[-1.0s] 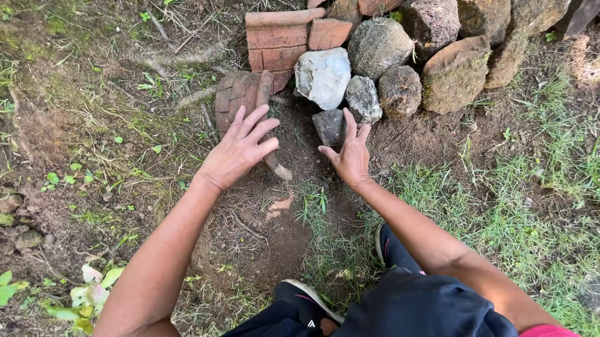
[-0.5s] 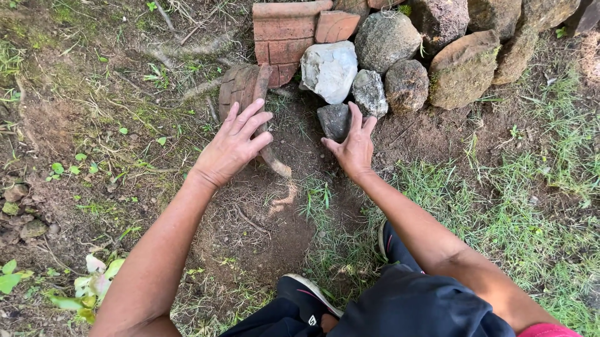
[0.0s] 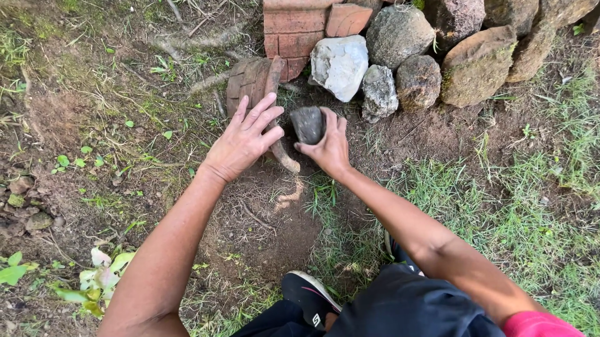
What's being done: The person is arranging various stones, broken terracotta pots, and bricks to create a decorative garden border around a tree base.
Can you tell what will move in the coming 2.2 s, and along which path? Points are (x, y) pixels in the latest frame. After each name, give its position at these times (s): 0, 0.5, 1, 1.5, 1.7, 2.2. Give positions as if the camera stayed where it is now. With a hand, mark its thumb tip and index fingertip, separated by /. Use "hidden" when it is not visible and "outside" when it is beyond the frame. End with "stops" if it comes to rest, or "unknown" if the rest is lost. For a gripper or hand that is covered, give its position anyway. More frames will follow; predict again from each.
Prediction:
curved brown terracotta pot fragment: (256, 98) (253, 101) (259, 107) (260, 106) (261, 102) (264, 108)
small dark gray stone: (307, 124) (294, 103) hidden hidden hidden hidden
left hand: (267, 140)/(274, 132) (273, 140)/(283, 131) (294, 129)/(300, 120) (298, 125)/(305, 112) stops
right hand: (296, 149)/(324, 107) (293, 126)/(311, 99) (306, 131)/(303, 120) (304, 140)/(306, 138) (304, 138)/(309, 139) (309, 142)/(314, 137)

